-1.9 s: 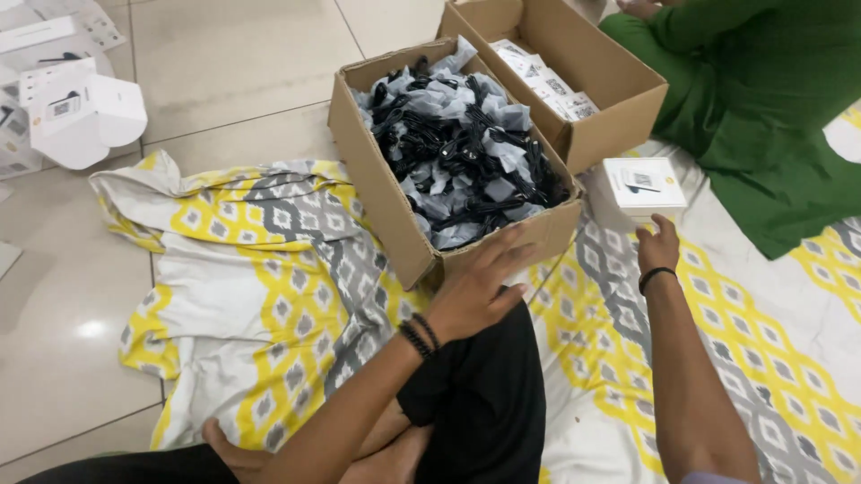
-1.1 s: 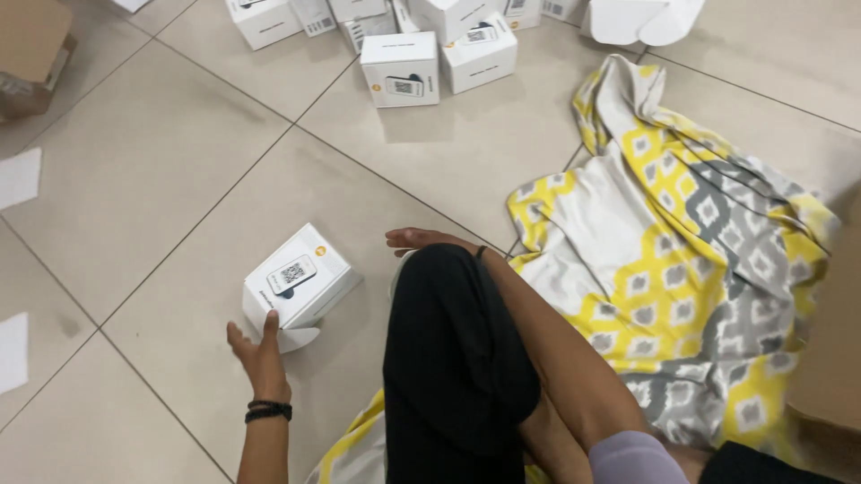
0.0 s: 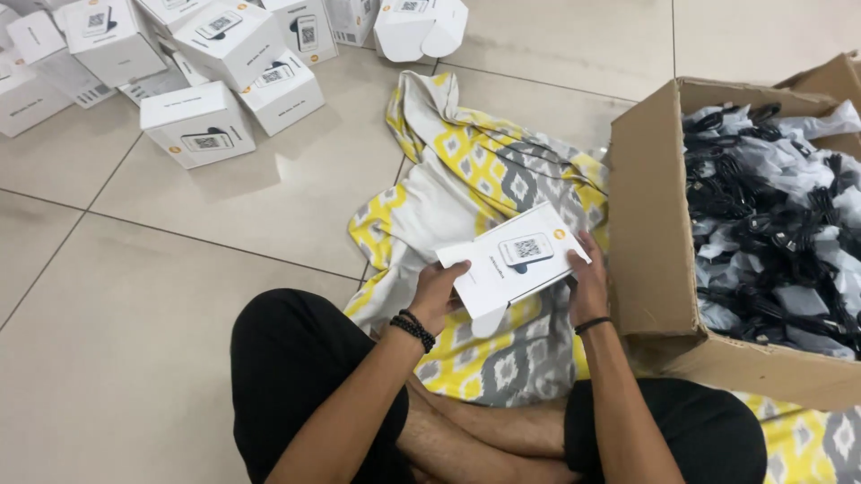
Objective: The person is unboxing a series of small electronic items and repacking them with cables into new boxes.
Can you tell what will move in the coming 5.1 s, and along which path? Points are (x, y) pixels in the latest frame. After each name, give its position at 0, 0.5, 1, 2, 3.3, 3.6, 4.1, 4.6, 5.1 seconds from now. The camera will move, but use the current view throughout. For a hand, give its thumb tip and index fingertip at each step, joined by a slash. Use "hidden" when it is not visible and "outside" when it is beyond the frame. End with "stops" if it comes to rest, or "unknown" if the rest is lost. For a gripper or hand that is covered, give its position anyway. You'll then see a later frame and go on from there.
white product box with QR code picture: (518, 262) (542, 266) (554, 279) (548, 288) (550, 274) stops
white cardboard insert: hidden hidden hidden (589, 234) (475, 230) stops
coiled black cable: hidden hidden hidden hidden (816, 355) (784, 362) (556, 280) (545, 275) (535, 270)
adapter in translucent wrap: hidden hidden hidden hidden hidden (706, 244) (519, 243) (548, 271) (537, 294)
left hand: (466, 264)/(467, 258) (502, 281)/(505, 284) (546, 303)/(551, 317) (553, 255)/(549, 213) (698, 284)/(700, 283) (716, 277)/(715, 273) (519, 244)/(521, 231) (537, 281)/(534, 263) (516, 272)/(515, 278)
right hand: (572, 250)/(576, 231) (506, 382)/(500, 364) (519, 336)/(522, 329) (517, 334)/(526, 314) (807, 354)/(812, 349) (789, 367)/(795, 360) (585, 290)/(584, 276) (540, 301)/(538, 289) (536, 306)/(536, 298)

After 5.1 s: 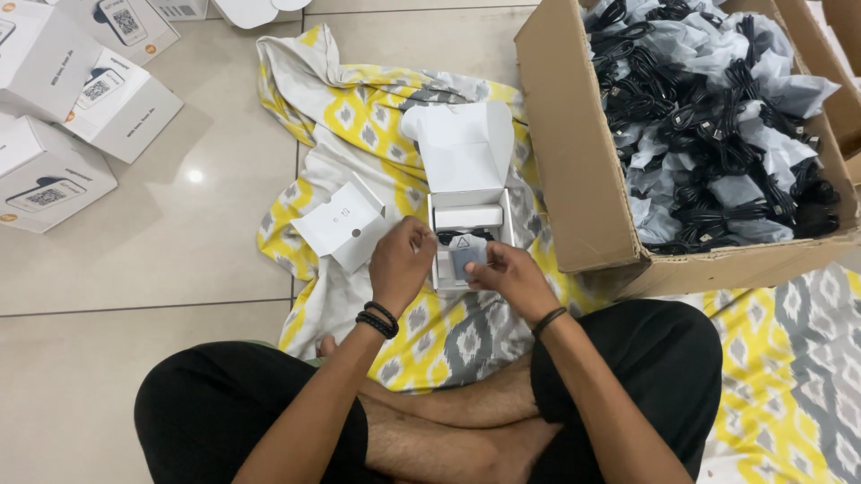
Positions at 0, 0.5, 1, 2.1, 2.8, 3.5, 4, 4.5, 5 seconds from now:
white cardboard insert: (343, 222) (343, 222) (343, 222) (386, 204) (445, 204) (486, 217) (485, 220) (484, 224) (484, 232)
adapter in translucent wrap: (468, 255) (476, 236) (482, 222) (476, 227) (481, 239) hidden hidden hidden hidden
left hand: (438, 241)/(439, 248) (454, 251)/(450, 225) (456, 252)/(452, 229) (390, 227)/(357, 174) (421, 250)/(391, 183) (468, 257)/(460, 193) (468, 260)/(463, 203) (462, 263)/(457, 193) (459, 260)/(452, 207)
right hand: (470, 269)/(469, 259) (475, 232)/(483, 245) (490, 218)/(488, 223) (484, 241)/(486, 222) (513, 228)/(517, 196) (513, 240)/(523, 206) (515, 251)/(521, 210) (519, 243)/(526, 211) (515, 255)/(522, 220)

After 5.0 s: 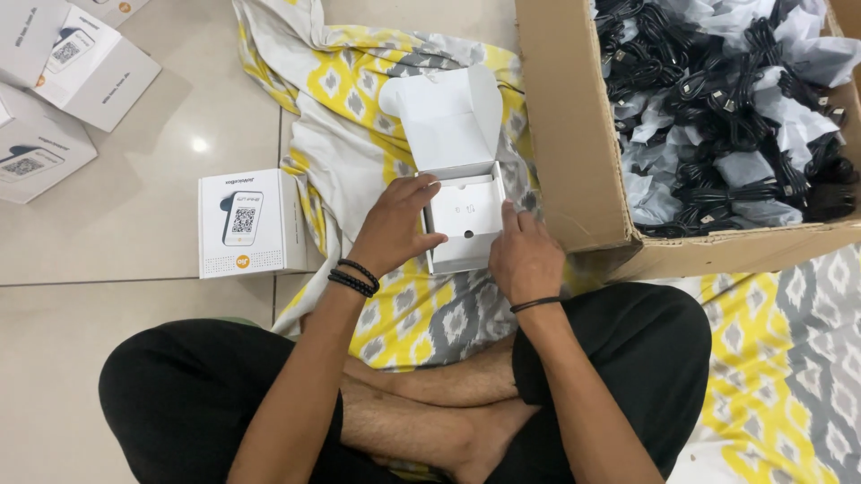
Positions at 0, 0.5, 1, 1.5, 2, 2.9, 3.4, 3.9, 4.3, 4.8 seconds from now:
white product box with QR code picture: (465, 219) (463, 216) (462, 204) (465, 222) (459, 216) (464, 222) (753, 260) outside hidden hidden
white product box with QR code picture: (252, 223) (252, 223) (252, 223) (252, 223) (252, 223) (252, 223) (252, 223) (252, 223) (255, 220) (368, 180)
left hand: (442, 242)/(436, 186) (439, 181)/(404, 134) (360, 132)/(419, 126) (449, 233)/(408, 194) (377, 181)/(418, 141) (423, 214)/(428, 177) (656, 331)/(694, 231) (575, 238)/(606, 183) (239, 203)/(207, 211) (320, 196)/(308, 147)
right hand: (502, 237)/(511, 200) (500, 192)/(507, 168) (576, 130)/(504, 129) (486, 222)/(506, 182) (560, 201)/(513, 163) (518, 200)/(499, 190) (849, 337)/(841, 284) outside (334, 227)/(331, 205) (443, 192)/(442, 160)

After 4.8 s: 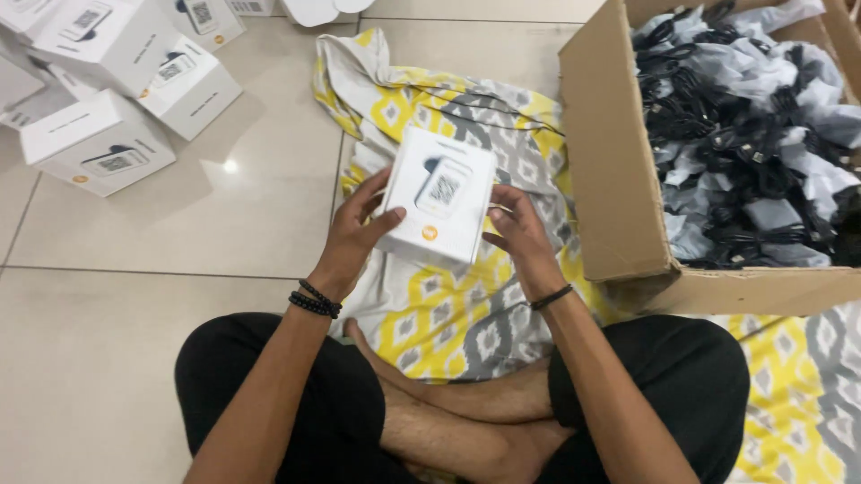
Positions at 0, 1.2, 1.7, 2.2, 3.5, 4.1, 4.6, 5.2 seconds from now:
white product box with QR code picture: (437, 198) (488, 211) (482, 240) (484, 240) (524, 241) (524, 241) (524, 241) (503, 248)
white product box with QR code picture: hidden hidden hidden hidden hidden (363, 269) (363, 269) (309, 227)
white cardboard insert: hidden hidden (474, 238) (486, 243) (413, 238) stops
coiled black cable: hidden hidden hidden hidden (738, 229) (826, 358) (519, 255) (498, 256)
adapter in translucent wrap: hidden hidden hidden hidden hidden (769, 218) (455, 195) (391, 269)
left hand: (393, 208)/(383, 167) (489, 285)/(501, 237) (456, 158)/(455, 152) (472, 238)/(470, 223) (558, 208)/(552, 191) (742, 222)/(751, 212) (455, 207)/(449, 186) (399, 283)/(393, 266)
right hand: (494, 216)/(492, 189) (559, 269)/(546, 265) (478, 297)/(478, 251) (486, 299)/(485, 284) (751, 219)/(734, 206) outside (538, 255)/(528, 230) (464, 296)/(472, 256)

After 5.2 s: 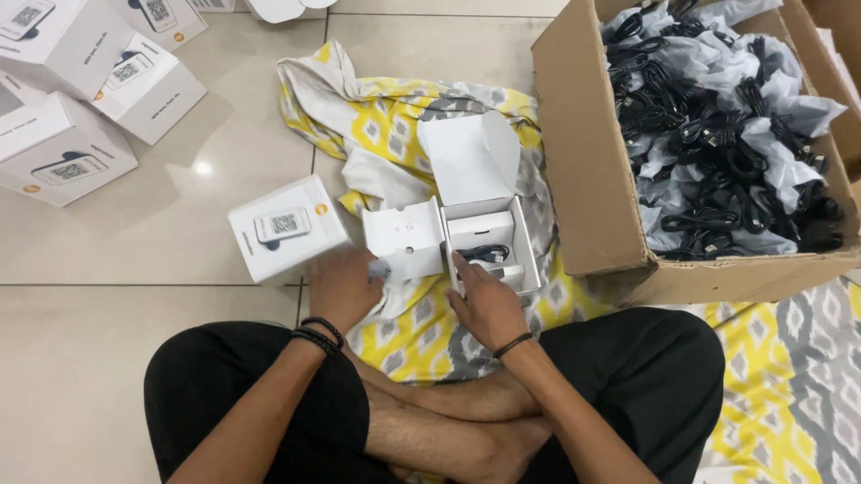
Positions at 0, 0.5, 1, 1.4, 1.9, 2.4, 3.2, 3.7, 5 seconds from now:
white product box with QR code picture: (288, 230) (258, 192) stops
white cardboard insert: (405, 238) (405, 238) (405, 238) (405, 238) (405, 238) (394, 230) (476, 229) (479, 243) (475, 232)
adapter in translucent wrap: (375, 270) (469, 257) (492, 256) (477, 249) (472, 235) hidden hidden hidden hidden
left hand: (384, 284)/(377, 267) (472, 250)/(464, 238) (468, 237)/(469, 233) (454, 253)/(448, 240) (448, 256)/(447, 239) (385, 237)/(348, 206) (429, 234)/(424, 220) (449, 250)/(443, 235) (392, 140)/(423, 141)
right hand: (451, 294)/(458, 254) (473, 283)/(472, 264) (492, 267)/(492, 253) (480, 243)/(480, 256) (480, 227)/(479, 232) (441, 231)/(448, 209) (512, 226)/(523, 194) (513, 246)/(521, 217) (577, 138)/(519, 146)

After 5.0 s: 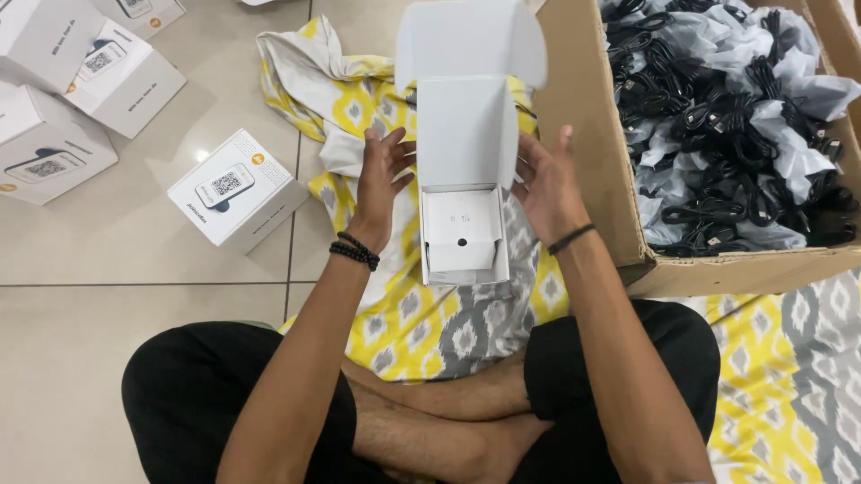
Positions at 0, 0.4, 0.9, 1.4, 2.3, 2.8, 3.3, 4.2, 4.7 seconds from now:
white product box with QR code picture: (463, 229) (474, 244) (466, 245) (475, 254) (485, 256) outside hidden hidden hidden
white product box with QR code picture: (235, 190) (235, 190) (235, 190) (235, 190) (235, 190) (235, 190) (250, 179) (476, 218) (436, 233)
left hand: (369, 134)/(405, 133) (440, 232)/(418, 203) (397, 216)/(418, 172) (426, 239)/(450, 217) (456, 281)/(427, 223) (705, 270)/(758, 216) (246, 180)/(197, 175) (428, 245)/(402, 216) (395, 232)/(399, 221)
right hand: (567, 128)/(507, 136) (516, 226)/(503, 202) (559, 238)/(518, 198) (544, 242)/(524, 231) (528, 257)/(531, 224) outside (450, 161)/(449, 139) (515, 210)/(513, 170) (529, 190)/(522, 176)

